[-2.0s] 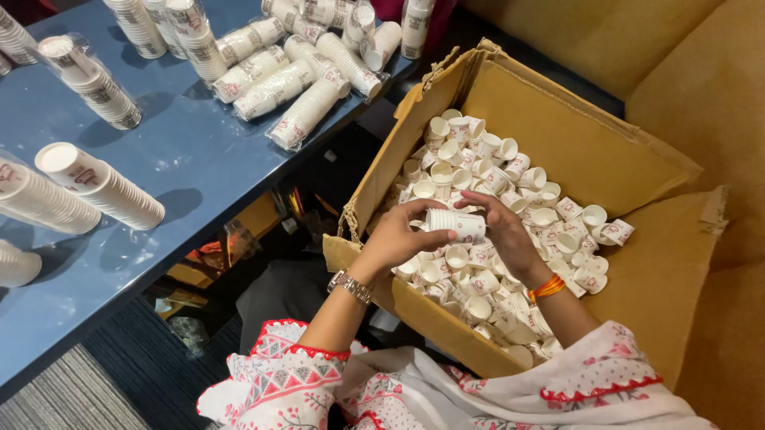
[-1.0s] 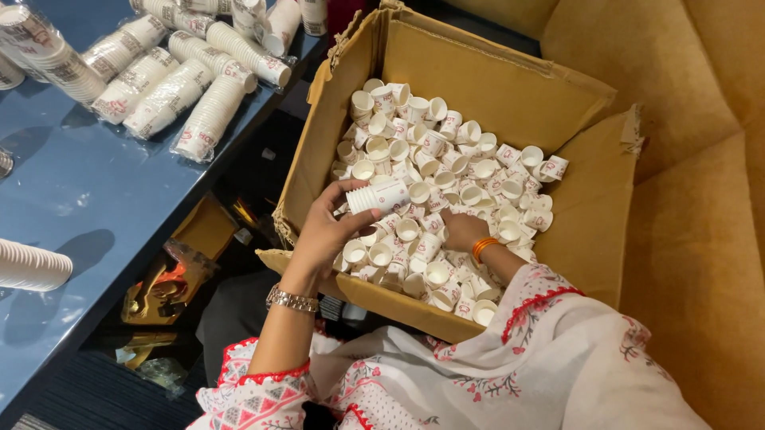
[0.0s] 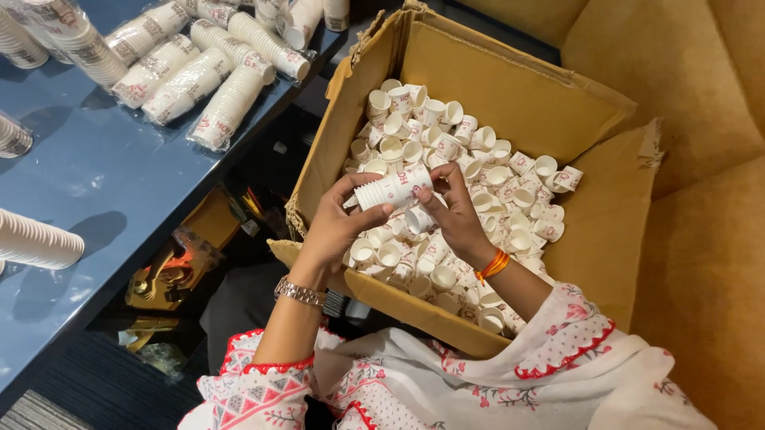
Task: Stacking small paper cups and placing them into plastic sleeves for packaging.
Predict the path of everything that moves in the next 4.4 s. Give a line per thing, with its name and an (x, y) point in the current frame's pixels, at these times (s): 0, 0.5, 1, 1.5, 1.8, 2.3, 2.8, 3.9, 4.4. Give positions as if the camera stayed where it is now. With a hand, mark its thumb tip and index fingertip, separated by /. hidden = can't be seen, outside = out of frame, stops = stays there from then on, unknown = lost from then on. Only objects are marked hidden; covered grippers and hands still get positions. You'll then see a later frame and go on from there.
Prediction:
tall stack of white paper cups: (393, 189) (386, 197) (390, 192) (378, 201) (373, 196) (384, 197) (383, 209) (371, 204) (372, 202)
left hand: (389, 210)/(381, 181) (395, 211)/(385, 185) (392, 208)/(383, 183) (389, 212)/(376, 190) (385, 207)/(370, 185) (390, 215)/(380, 179) (388, 226)/(379, 197) (379, 220)/(365, 194) (378, 218)/(365, 193)
right hand: (423, 192)/(429, 181) (460, 163)/(446, 134) (420, 196)/(430, 189) (445, 262)/(424, 258) (420, 215)/(426, 184) (423, 189)/(404, 167) (434, 245)/(425, 236) (344, 208)/(335, 203) (387, 189)/(373, 196)

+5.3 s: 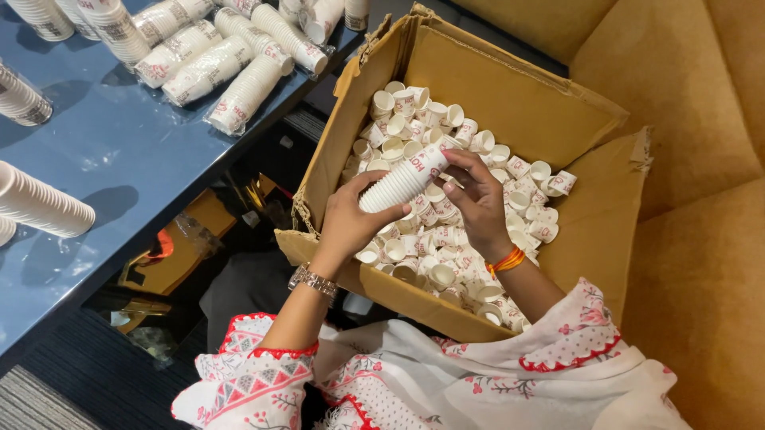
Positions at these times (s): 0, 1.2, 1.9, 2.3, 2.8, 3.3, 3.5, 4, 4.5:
tall stack of white paper cups: (403, 180) (389, 207) (405, 216) (397, 209) (405, 205) (413, 222) (415, 227) (425, 225) (423, 221)
left hand: (408, 212)/(386, 176) (413, 208)/(395, 178) (428, 226)/(412, 187) (420, 212)/(401, 174) (422, 213)/(413, 179) (430, 235)/(433, 205) (432, 238)/(433, 207) (436, 230)/(431, 197) (434, 226)/(436, 199)
right hand: (444, 185)/(444, 154) (419, 238)/(414, 205) (469, 165)/(471, 131) (457, 179)/(460, 144) (449, 197)/(449, 155) (464, 183)/(470, 168) (466, 167)/(459, 179) (485, 148)/(461, 157) (459, 209)/(455, 196)

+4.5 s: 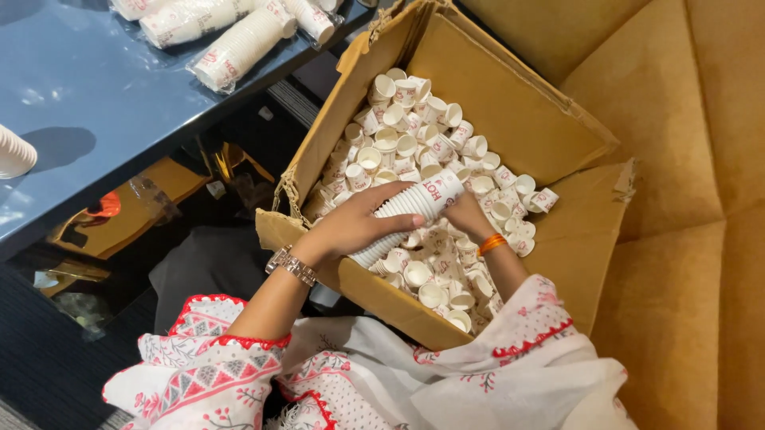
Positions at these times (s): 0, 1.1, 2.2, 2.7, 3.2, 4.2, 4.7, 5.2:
tall stack of white paper cups: (405, 216) (414, 197) outside outside outside outside stops
short stack of white paper cups: hidden hidden hidden hidden hidden hidden (405, 188) (118, 282)
small white paper cup: hidden hidden hidden hidden hidden hidden (392, 152) (30, 240)
left hand: (417, 223)/(421, 196) (400, 220)/(409, 190) (25, 220)/outside (16, 216)/outside outside (385, 193)/(385, 163) (359, 161)/(346, 130) (40, 240)/(43, 219)
right hand: (437, 209)/(434, 196) (470, 173)/(480, 132) outside outside (158, 276)/(134, 251) (380, 269)/(375, 239) (410, 188)/(396, 167) (118, 278)/(57, 221)

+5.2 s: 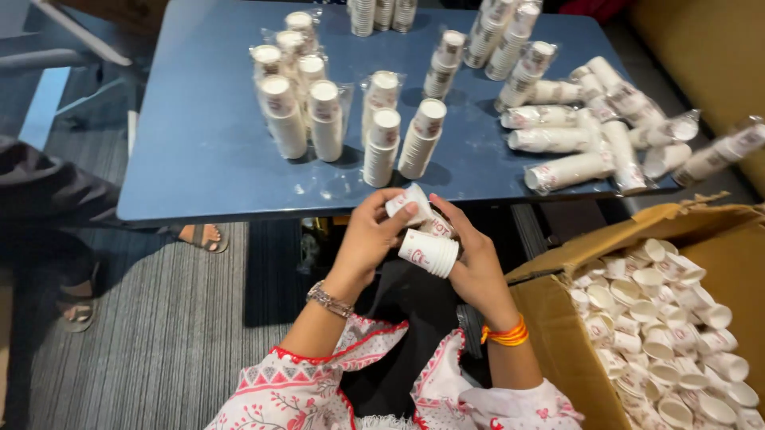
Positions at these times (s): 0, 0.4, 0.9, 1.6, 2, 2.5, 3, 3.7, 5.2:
short stack of white paper cups: (428, 252) (386, 246) (384, 237) (370, 237) (377, 243) (343, 234) (318, 156) hidden (358, 172)
small white paper cup: (409, 203) (317, 190) (317, 181) (317, 181) (317, 181) (317, 181) hidden hidden hidden
small white paper cup: (438, 225) (371, 248) (357, 238) (303, 162) (316, 175) (316, 175) hidden hidden hidden
left hand: (414, 206)/(412, 195) (321, 196)/(315, 178) (352, 234)/(368, 217) (328, 156)/(301, 142) (347, 210)/(315, 180) (348, 221)/(335, 212) (343, 162)/(307, 141) (661, 324)/(684, 300) (603, 269)/(581, 256)
right hand: (429, 250)/(431, 203) (386, 248)/(377, 235) (388, 235)/(368, 227) (387, 258)/(386, 209) (396, 241)/(387, 228) (366, 272)/(394, 216) (531, 323)/(527, 298) (655, 421)/(673, 399) (573, 332)/(571, 319)

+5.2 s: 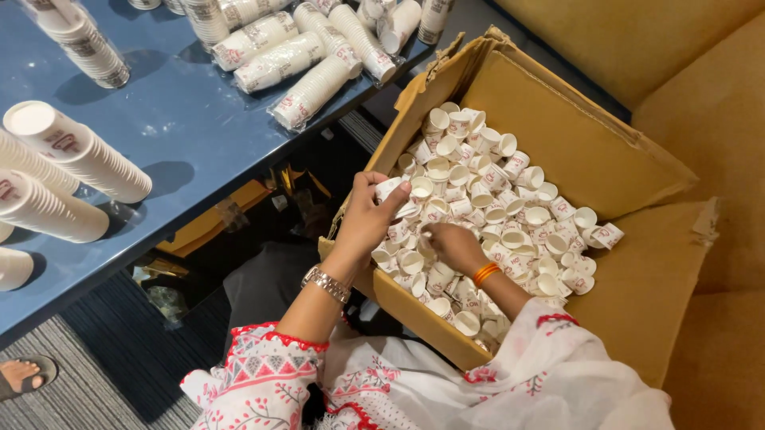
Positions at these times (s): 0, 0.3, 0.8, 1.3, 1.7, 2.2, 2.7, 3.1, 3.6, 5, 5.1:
medium stack of white paper cups: (391, 191) (384, 188) (385, 206) (374, 194) (397, 199) (407, 207) (420, 215) (421, 218) (418, 216) outside outside
left hand: (406, 188)/(388, 183) (390, 174)/(386, 165) (411, 198)/(414, 185) (405, 192)/(402, 171) (418, 195)/(413, 170) (424, 206)/(421, 182) (430, 210)/(429, 176) (426, 205)/(432, 182) (423, 205)/(426, 181) outside (15, 236)/outside
right hand: (429, 243)/(423, 232) (443, 214)/(440, 206) (432, 181)/(423, 173) (433, 178)/(421, 165) (438, 197)/(431, 165) (444, 286)/(440, 273) (453, 220)/(440, 215) (438, 282)/(440, 279) (466, 206)/(463, 200) (42, 280)/(15, 232) (46, 284)/(21, 239)

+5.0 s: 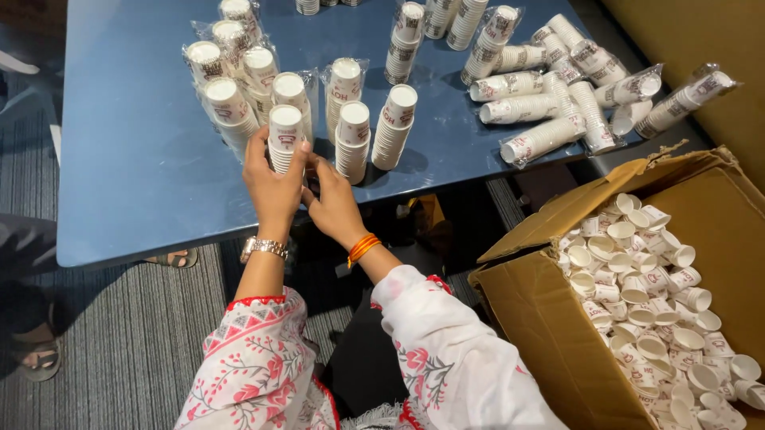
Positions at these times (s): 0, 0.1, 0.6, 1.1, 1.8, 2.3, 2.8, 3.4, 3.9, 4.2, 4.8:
medium stack of white paper cups: (285, 137) (282, 142) (236, 181) stops
small white paper cup: hidden hidden hidden hidden hidden hidden (642, 224) (310, 187) (224, 155) (224, 155) hidden
small white paper cup: hidden hidden hidden hidden hidden hidden (658, 243) (378, 217) (361, 240) (323, 228) (233, 137)
left hand: (307, 147)/(276, 126) (309, 151)/(270, 130) (386, 175)/(339, 155) (636, 270)/(646, 244) (645, 390)/(653, 375) (451, 327)/(460, 328) (508, 247)/(505, 218) (321, 196)/(307, 172) (272, 179)/(214, 130) (343, 238)/(328, 209) (272, 142)/(235, 126)
right hand: (300, 188)/(305, 148) (300, 192)/(304, 154) (483, 234)/(469, 202) (643, 319)/(653, 302) (618, 245)/(659, 229) (597, 233)/(625, 217) (646, 237)/(644, 226) (368, 225)/(368, 190) (378, 238)/(383, 215) (357, 233)/(365, 206) (389, 250)/(388, 236)

